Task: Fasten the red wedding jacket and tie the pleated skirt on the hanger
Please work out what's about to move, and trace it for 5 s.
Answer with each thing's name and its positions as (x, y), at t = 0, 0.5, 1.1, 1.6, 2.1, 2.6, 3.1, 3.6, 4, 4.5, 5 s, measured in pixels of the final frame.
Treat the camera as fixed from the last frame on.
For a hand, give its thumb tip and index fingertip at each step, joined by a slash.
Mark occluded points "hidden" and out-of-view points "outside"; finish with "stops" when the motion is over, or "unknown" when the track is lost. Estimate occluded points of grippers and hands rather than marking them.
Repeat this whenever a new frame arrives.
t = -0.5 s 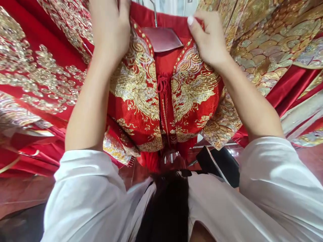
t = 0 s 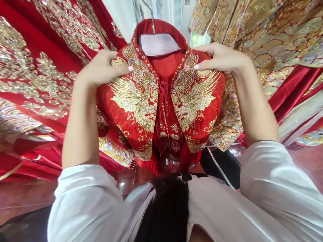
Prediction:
left hand: (132, 70)/(127, 68) (123, 77)/(115, 75) (159, 121)/(152, 111) (150, 141)/(151, 142) (153, 145)/(155, 146) (165, 147)/(165, 150) (170, 146)/(169, 147) stops
right hand: (193, 68)/(187, 63) (219, 77)/(216, 73) (181, 121)/(183, 112) (189, 139)/(190, 140) (190, 143)/(192, 143) (177, 148)/(179, 149) (173, 147)/(176, 146) stops

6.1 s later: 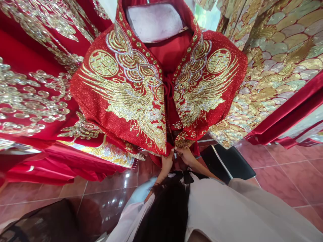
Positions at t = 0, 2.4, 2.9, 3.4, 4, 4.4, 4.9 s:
red jacket with gold embroidery: (163, 94) (165, 95) (165, 95) (163, 98) (165, 103) (169, 97) (167, 102)
left hand: (174, 149)/(172, 149) (175, 148)/(171, 147) (170, 144)/(170, 143) (159, 153)/(154, 146) (87, 43)/(102, 68) (95, 18)/(82, 48) (91, 37)/(85, 70)
right hand: (174, 148)/(176, 145) (173, 136)/(174, 140) (170, 115)/(173, 116) (220, 33)/(227, 11) (220, 35)/(223, 57) outside (209, 19)/(239, 29)

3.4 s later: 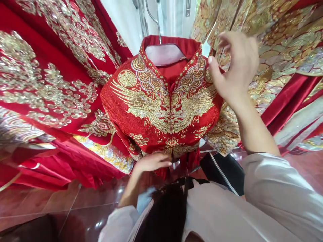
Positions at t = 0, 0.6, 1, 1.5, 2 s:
left hand: (161, 151)/(156, 145) (119, 64)/(121, 80) (125, 49)/(113, 67) (121, 61)/(110, 81) unknown
right hand: (205, 61)/(210, 49) (207, 62)/(211, 76) (193, 31)/(209, 43) (199, 53)/(218, 59) (184, 40)/(205, 47)

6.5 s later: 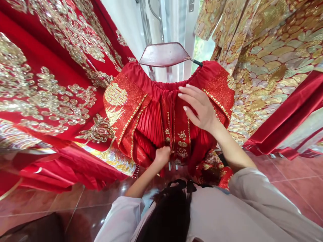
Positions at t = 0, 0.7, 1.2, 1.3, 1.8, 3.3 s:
red pleated skirt: (169, 118) (170, 117) (171, 120) (170, 119) (171, 120) (175, 122)
left hand: (173, 150)/(170, 152) (170, 137)/(170, 137) (174, 113)/(180, 103) (173, 109)/(177, 107) (171, 110)/(174, 112) unknown
right hand: (184, 109)/(176, 96) (184, 115)/(188, 116) (178, 115)/(178, 117) (178, 112)/(177, 114) (175, 114)/(174, 117) (234, 65)/(242, 69)

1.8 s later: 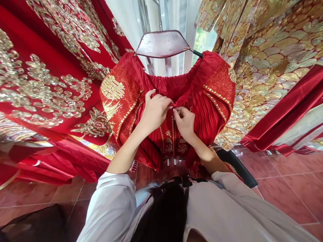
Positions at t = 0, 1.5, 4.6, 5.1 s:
red pleated skirt: (169, 114) (173, 117) (186, 115) (181, 115)
right hand: (173, 109)/(173, 112) (235, 57)/(242, 61) (253, 56)/(266, 47) unknown

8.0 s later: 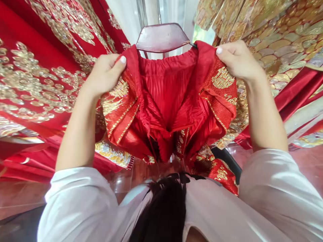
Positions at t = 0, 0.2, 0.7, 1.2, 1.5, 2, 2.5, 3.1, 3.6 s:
red pleated skirt: (169, 108) (169, 109) (169, 110) (163, 112) (163, 110) (165, 106) stops
left hand: (128, 57)/(117, 73) (126, 67)/(119, 75) (157, 128)/(157, 131) (169, 137)/(165, 138) (171, 131)/(165, 129) (171, 145)/(171, 145) (171, 146)/(172, 146) (171, 143)/(170, 146) (167, 131)/(167, 135)
right hand: (215, 51)/(231, 61) (221, 58)/(217, 71) (185, 116)/(194, 123) (179, 118)/(187, 124) (182, 119)/(188, 126) (173, 144)/(175, 145) (173, 144)/(172, 144) (172, 131)/(173, 135) (169, 128)/(171, 134)

